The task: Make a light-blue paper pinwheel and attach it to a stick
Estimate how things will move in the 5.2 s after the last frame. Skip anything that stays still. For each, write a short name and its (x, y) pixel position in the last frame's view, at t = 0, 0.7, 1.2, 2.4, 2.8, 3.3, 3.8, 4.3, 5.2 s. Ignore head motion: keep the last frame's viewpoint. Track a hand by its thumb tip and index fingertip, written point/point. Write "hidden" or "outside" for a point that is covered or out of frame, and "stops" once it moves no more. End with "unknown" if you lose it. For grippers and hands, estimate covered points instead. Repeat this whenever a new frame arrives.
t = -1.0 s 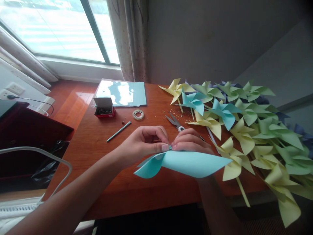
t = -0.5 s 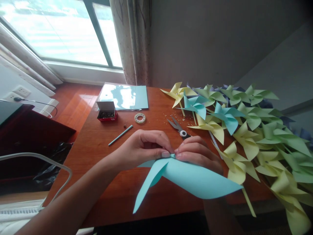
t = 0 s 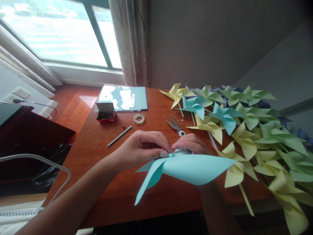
light-blue paper pinwheel on a stick: (170, 166) (161, 128) (158, 127) (153, 123) (153, 123) (157, 124) (157, 136) (164, 119) (154, 122)
left hand: (169, 155)/(173, 156) (162, 135)/(161, 131) (162, 134)/(160, 146) (155, 128)/(152, 123) (155, 125)/(152, 122) (157, 128)/(156, 124) (165, 145)/(161, 128) (145, 121)/(144, 121) (151, 131)/(156, 129)
right hand: (178, 156)/(176, 147) (181, 134)/(176, 133) (155, 160)/(151, 159) (161, 145)/(160, 153) (161, 146)/(159, 153) (163, 145)/(161, 149) (169, 143)/(165, 141) (165, 142)/(164, 144) (163, 148)/(159, 151)

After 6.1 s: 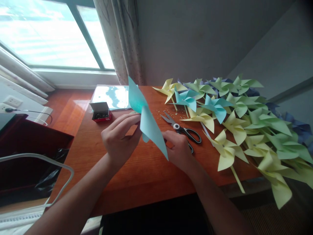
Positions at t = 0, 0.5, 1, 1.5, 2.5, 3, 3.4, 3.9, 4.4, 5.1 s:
light-blue paper pinwheel on a stick: (146, 117) (152, 116) (148, 118) (147, 120) (146, 122) (146, 122) (146, 123) (152, 134) (152, 134) (158, 133)
left hand: (144, 126)/(148, 121) (146, 123)/(149, 120) (141, 121)/(148, 121) (149, 124)/(154, 122) (153, 125)/(151, 121) (154, 127)/(152, 124) (156, 133)/(152, 129) (154, 134)/(156, 136) (153, 137)/(156, 132) (161, 137)/(158, 133)
right hand: (156, 140)/(153, 141) (154, 141)/(154, 143) (157, 139)/(154, 139) (158, 137)/(156, 136) (158, 137)/(156, 137) (159, 138)/(155, 138) (159, 137)/(156, 137) (163, 133)/(158, 136) (163, 134)/(159, 134) (167, 135)/(164, 133)

